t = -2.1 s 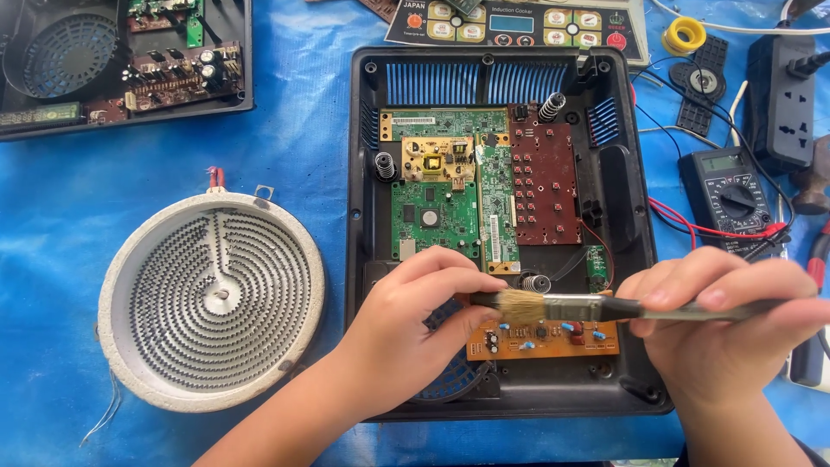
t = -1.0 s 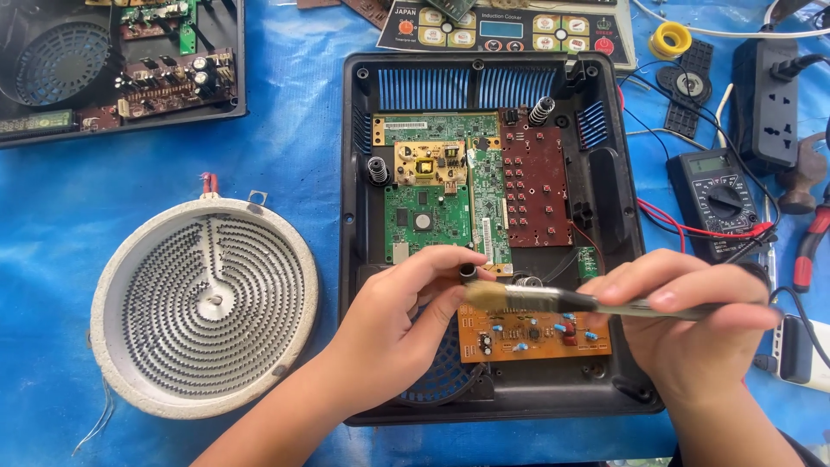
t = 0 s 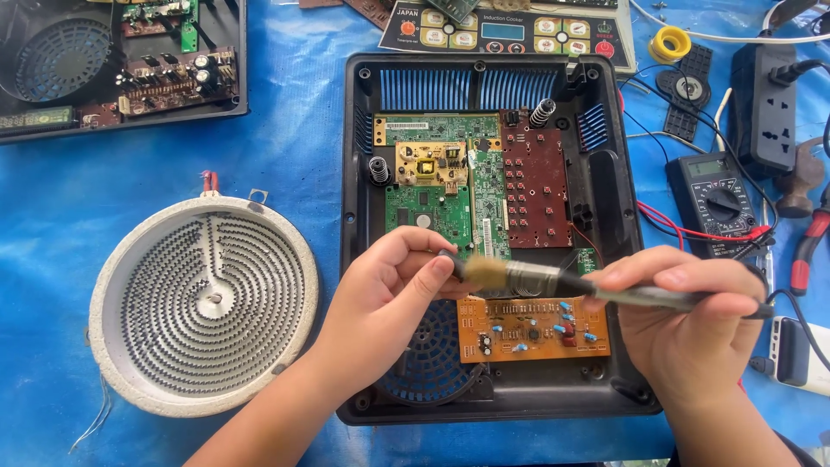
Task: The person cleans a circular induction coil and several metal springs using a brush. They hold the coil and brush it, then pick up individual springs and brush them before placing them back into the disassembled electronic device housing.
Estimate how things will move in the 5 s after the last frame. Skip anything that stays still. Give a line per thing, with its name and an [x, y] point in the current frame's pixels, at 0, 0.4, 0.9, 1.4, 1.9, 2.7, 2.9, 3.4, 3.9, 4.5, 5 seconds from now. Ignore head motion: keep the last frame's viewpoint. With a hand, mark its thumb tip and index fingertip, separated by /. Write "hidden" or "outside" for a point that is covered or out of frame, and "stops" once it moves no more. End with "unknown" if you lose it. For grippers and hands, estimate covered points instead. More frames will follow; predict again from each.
paintbrush with black handle: [610, 291] [613, 280] [606, 299] [615, 291] [617, 297] [610, 279] [606, 287] [598, 302] [608, 300] [603, 304] [614, 309]
small black rubber cap: [453, 265] [451, 272] [444, 271] [446, 258] [462, 275] [457, 266] [456, 276] [459, 283] [454, 281] [452, 282] [454, 274]
left hand: [444, 267]/[452, 253] [441, 259]/[447, 264] [446, 274]/[438, 260] [466, 296]/[464, 236] [470, 311]/[474, 250] [466, 298]/[474, 250] [469, 306]/[478, 253] [460, 309]/[481, 260] [456, 306]/[475, 253] [455, 305]/[473, 256] [462, 301]/[467, 248]
right hand: [738, 309]/[676, 286] [741, 295]/[676, 285] [741, 308]/[666, 307] [759, 295]/[679, 289] [765, 294]/[683, 303] [741, 267]/[665, 275] [727, 288]/[649, 285] [711, 313]/[650, 284] [740, 320]/[672, 296] [720, 325]/[654, 314] [737, 331]/[664, 319]

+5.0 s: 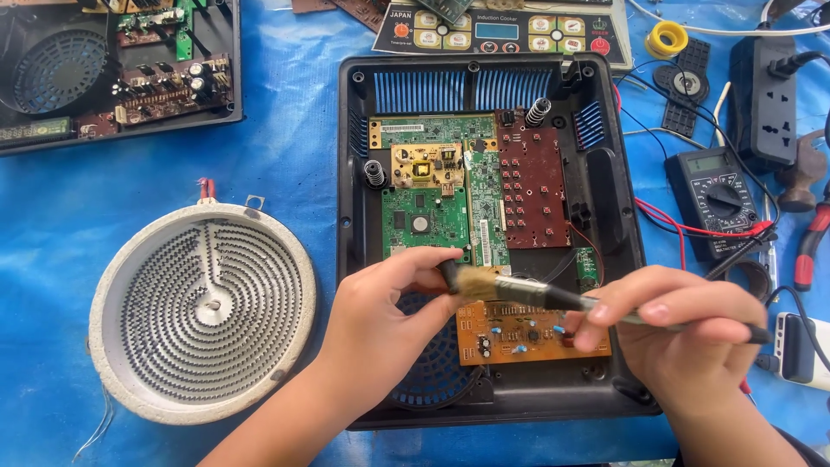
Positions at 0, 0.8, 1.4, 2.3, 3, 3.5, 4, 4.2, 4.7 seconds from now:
paintbrush with black handle: [607, 309] [603, 309] [635, 277] [747, 261] [687, 306] [597, 360] [597, 365] [592, 359] [588, 358]
small black rubber cap: [450, 275] [453, 284] [452, 285] [415, 354] hidden hidden [408, 366] stops
small black rubber cap: hidden hidden hidden hidden [633, 244] [502, 358] [519, 352] stops
left hand: [455, 303]/[460, 250] [463, 316]/[466, 281] [460, 310]/[459, 259] [441, 329]/[402, 344] [423, 313]/[451, 279] [423, 371]/[441, 336] outside outside outside/[239, 460]
right hand: [730, 330]/[657, 318] [733, 332]/[654, 327] [760, 317]/[698, 297] [665, 220]/[655, 188] [639, 251]/[641, 224] [515, 383]/[497, 360] [526, 365]/[531, 346] [525, 371]/[532, 343] [523, 369]/[523, 341]

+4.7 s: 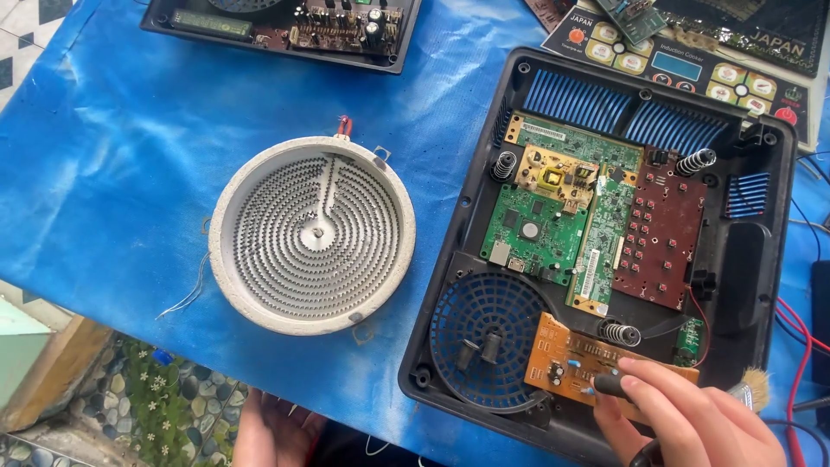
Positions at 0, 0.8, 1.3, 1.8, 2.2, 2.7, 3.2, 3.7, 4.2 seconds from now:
paintbrush with black handle: [700, 425] [728, 415] [739, 420] [731, 419] [730, 419] [729, 417] [725, 417] stops
small black rubber cap: [611, 385] [620, 405] [631, 410] [628, 410] stops
dark smartphone: [288, 410] [293, 423] [286, 419] [284, 419] [281, 418] [284, 417] [289, 417] [294, 415] [306, 418]
left hand: [256, 376]/[296, 367] [243, 377]/[291, 365] [274, 384]/[300, 381] [268, 390]/[293, 379] [249, 406]/[280, 376] [239, 403]/[278, 372] [259, 406]/[289, 379] [279, 401]/[281, 378] [283, 392]/[286, 365]
right hand: [610, 404]/[632, 380] [617, 421]/[644, 392] [623, 430]/[655, 400] [622, 425]/[648, 397] [621, 425]/[649, 395] [620, 424]/[648, 394] stops

